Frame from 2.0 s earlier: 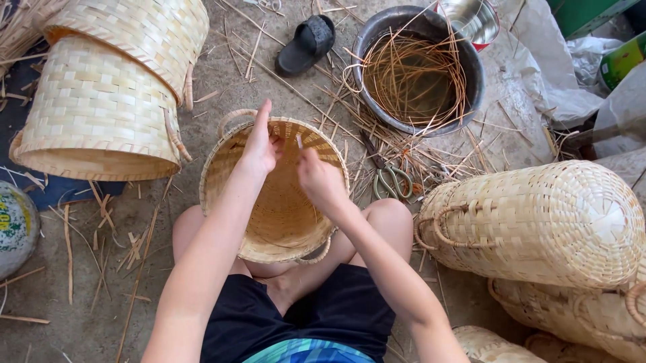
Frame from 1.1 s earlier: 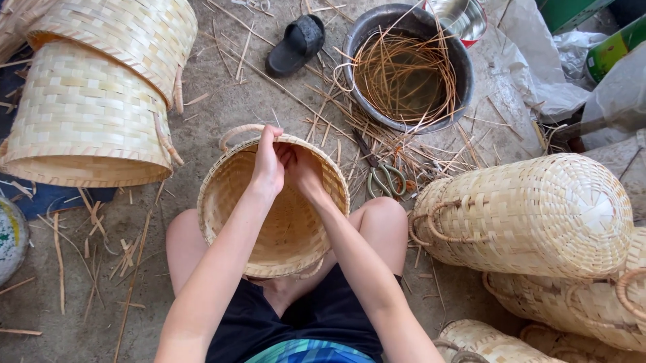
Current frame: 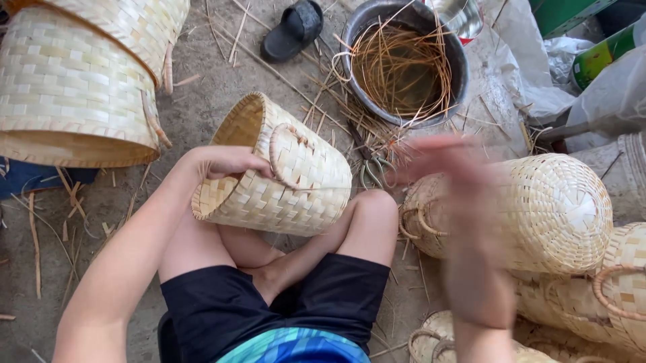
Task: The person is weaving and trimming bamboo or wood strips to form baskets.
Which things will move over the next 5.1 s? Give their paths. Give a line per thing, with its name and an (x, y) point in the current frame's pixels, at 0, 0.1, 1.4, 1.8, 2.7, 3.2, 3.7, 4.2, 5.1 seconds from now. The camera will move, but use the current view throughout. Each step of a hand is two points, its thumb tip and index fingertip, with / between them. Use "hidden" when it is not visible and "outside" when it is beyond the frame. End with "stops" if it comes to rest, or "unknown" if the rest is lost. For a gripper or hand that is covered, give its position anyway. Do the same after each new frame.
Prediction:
small woven bamboo basket with handles: (275, 166) (275, 166) (275, 170) (275, 169) (278, 189) (311, 154) (299, 167) (297, 165) (302, 171)
thin rattan binding strip: (328, 189) (447, 204) (316, 322) (237, 271) (235, 271) (229, 294) (292, 208) (288, 197) (376, 223)
left hand: (267, 173)/(271, 181) (271, 168)/(275, 176) (269, 170)/(273, 168) (264, 169)/(268, 166) (287, 214)/(278, 204) (287, 225)/(288, 221) (279, 242)/(284, 234) (288, 241)/(297, 223) (286, 250)/(298, 231)
right hand: (439, 169)/(420, 147) (456, 166)/(436, 146) (344, 183)/(337, 171) (307, 219)/(301, 209) (321, 205)/(308, 188) (293, 207)/(299, 210) (337, 143)/(330, 135) (316, 203)/(320, 198) (306, 223)/(305, 216)

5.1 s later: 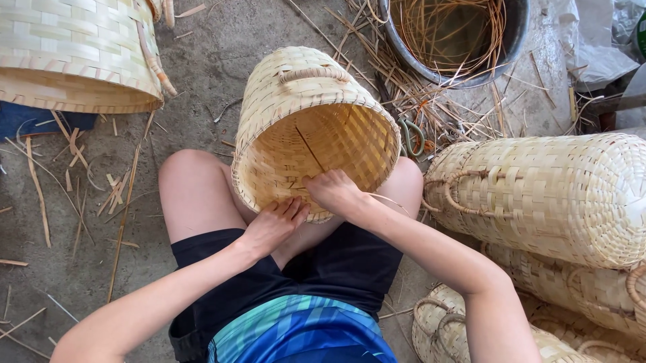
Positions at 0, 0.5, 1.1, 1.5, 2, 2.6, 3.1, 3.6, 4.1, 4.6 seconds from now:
small woven bamboo basket with handles: (313, 136) (314, 128) (312, 130) (325, 129) (321, 120) (309, 123) (311, 131) (304, 133) (288, 136) (278, 133)
thin rattan binding strip: (389, 201) (386, 200) (388, 188) (393, 197) (390, 198) (380, 171) (359, 214) (354, 245) (354, 247) (349, 243)
left hand: (291, 221)/(304, 203) (290, 216)/(299, 202) (290, 211)/(302, 195) (291, 211)/(303, 196) (288, 205)/(289, 201) (289, 204)/(301, 191) (291, 218)/(301, 202) (278, 216)/(283, 193) (280, 217)/(285, 188) (280, 211)/(284, 188)
right hand: (313, 194)/(312, 186) (309, 198)/(309, 188) (309, 189)/(309, 183) (316, 189)/(317, 184) (307, 195)/(310, 189) (294, 156)/(290, 152) (299, 160)/(304, 159) (294, 184)/(300, 184) (298, 187)/(305, 186) (300, 188)/(301, 187)

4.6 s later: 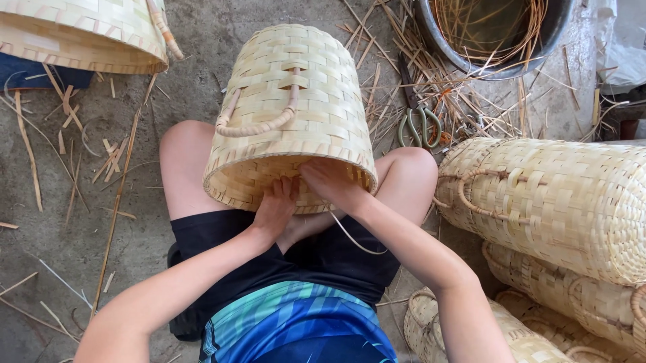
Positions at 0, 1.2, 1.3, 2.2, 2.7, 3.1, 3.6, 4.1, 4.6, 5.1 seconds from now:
small woven bamboo basket with handles: (291, 119) (318, 108) (322, 108) (305, 65) (297, 70) (292, 74) (301, 89) (298, 95) (304, 89) (312, 94)
thin rattan binding strip: (355, 242) (364, 215) (389, 184) (338, 129) (347, 129) (448, 202) (310, 283) (332, 290) (294, 199) (306, 181)
left hand: (284, 200)/(291, 176) (291, 197)/(296, 175) (292, 194)/(296, 172) (308, 116)/(314, 107) (306, 112)/(311, 108) (263, 91)/(270, 83) (285, 125)/(277, 103) (303, 150)/(307, 141) (294, 174)/(297, 170) (294, 175)/(298, 167)
right hand: (309, 180)/(311, 179) (307, 165)/(307, 164) (305, 161)/(305, 159) (347, 137)/(349, 134) (352, 132)/(348, 118) (616, 305)/(606, 291) (336, 151)/(326, 162) (335, 159)/(335, 172) (312, 160)/(316, 152) (306, 164)/(306, 156)

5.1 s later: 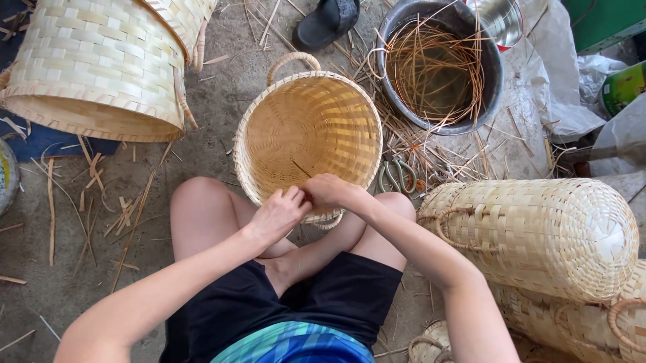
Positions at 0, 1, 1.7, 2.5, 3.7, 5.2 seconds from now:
small woven bamboo basket with handles: (308, 144) (314, 162) (310, 156) (290, 121) (333, 166) (312, 157)
thin rattan binding strip: (306, 216) (323, 189) (297, 170) (292, 167) (342, 196) (302, 231)
left hand: (296, 212)/(298, 205) (293, 241)/(301, 227) (299, 209)/(296, 210) (302, 207)/(293, 180) (298, 180)/(307, 179) (291, 222)/(294, 206)
right hand: (307, 204)/(306, 197) (311, 179)/(309, 178) (298, 190)/(300, 195) (307, 194)/(309, 188) (336, 204)/(337, 197) (307, 198)/(310, 195)

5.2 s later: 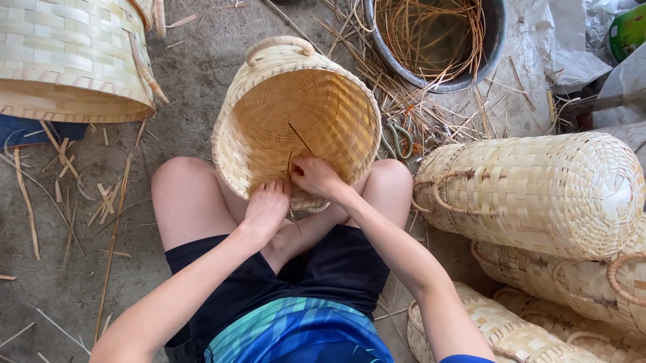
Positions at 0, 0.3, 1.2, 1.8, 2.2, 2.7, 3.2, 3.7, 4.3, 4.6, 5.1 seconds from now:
small woven bamboo basket with handles: (296, 126) (295, 122) (297, 119) (288, 126) (284, 126) (262, 118) (260, 104) (261, 110) (282, 52) (282, 91) (277, 93)
thin rattan binding strip: (292, 207) (302, 216) (303, 214) (303, 233) (311, 226) (312, 271) (322, 270) (283, 255) (375, 222) (344, 68) (291, 60)
green-handled scissors: (394, 136) (394, 136) (394, 136) (394, 136) (394, 136) (394, 136) (394, 136) (388, 121) (419, 139) (461, 181) (452, 147)
left hand: (280, 198)/(281, 181) (286, 198)/(289, 186) (287, 199)/(288, 187) (290, 201)/(289, 189) (293, 198)/(291, 186) (296, 193)/(290, 168) (294, 192)/(282, 172) (278, 174)/(276, 165) (299, 107)/(290, 111) (316, 30)/(305, 44) (305, 50)/(288, 49)
right hand: (294, 172)/(297, 168) (299, 161)/(307, 157) (289, 159)/(293, 156) (262, 154)/(268, 155) (279, 171)/(289, 170) (347, 351)/(348, 343) (372, 249)/(362, 249) (395, 148)/(410, 136) (430, 155)/(445, 155) (457, 210)/(473, 200) (433, 162)/(451, 161)

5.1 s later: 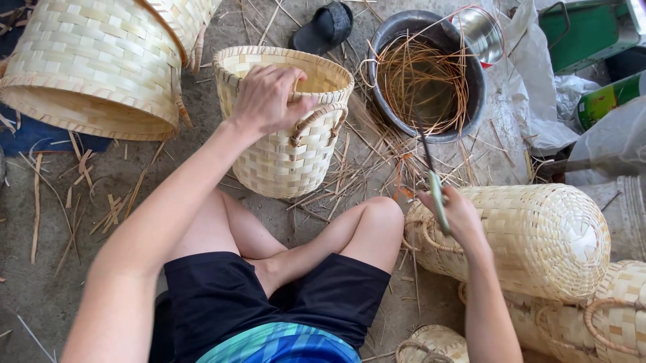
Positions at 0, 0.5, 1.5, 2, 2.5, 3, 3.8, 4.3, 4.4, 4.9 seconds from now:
small woven bamboo basket with handles: (284, 121) (286, 122) (301, 172) (302, 173) (301, 179) (281, 126) (269, 140) (281, 126) (284, 126) (293, 114)
thin rattan binding strip: (298, 96) (320, 180) (323, 173) (330, 178) (334, 183) (326, 185) (303, 227) (322, 207) (322, 206) (297, 173)
green-handled scissors: (434, 182) (365, 163) (378, 131) (378, 131) (378, 131) (378, 131) (393, 164) (345, 185) (338, 181) (397, 177)
left hand: (310, 88)/(296, 87) (299, 152)/(303, 94) (292, 170)/(306, 115) (305, 175)/(311, 118) (299, 180)/(311, 117) (306, 173)/(308, 126) (278, 189)/(279, 169) (285, 176)/(290, 154) (283, 174)/(292, 153) (292, 151)/(294, 131)
right hand: (418, 194)/(435, 197) (365, 153)/(380, 139) (313, 166)/(324, 119) (313, 169)/(325, 121) (315, 174)/(323, 125) (358, 133)/(368, 114) (384, 184)/(397, 185) (383, 196)/(378, 172) (378, 189)/(372, 168) (397, 197)/(405, 190)

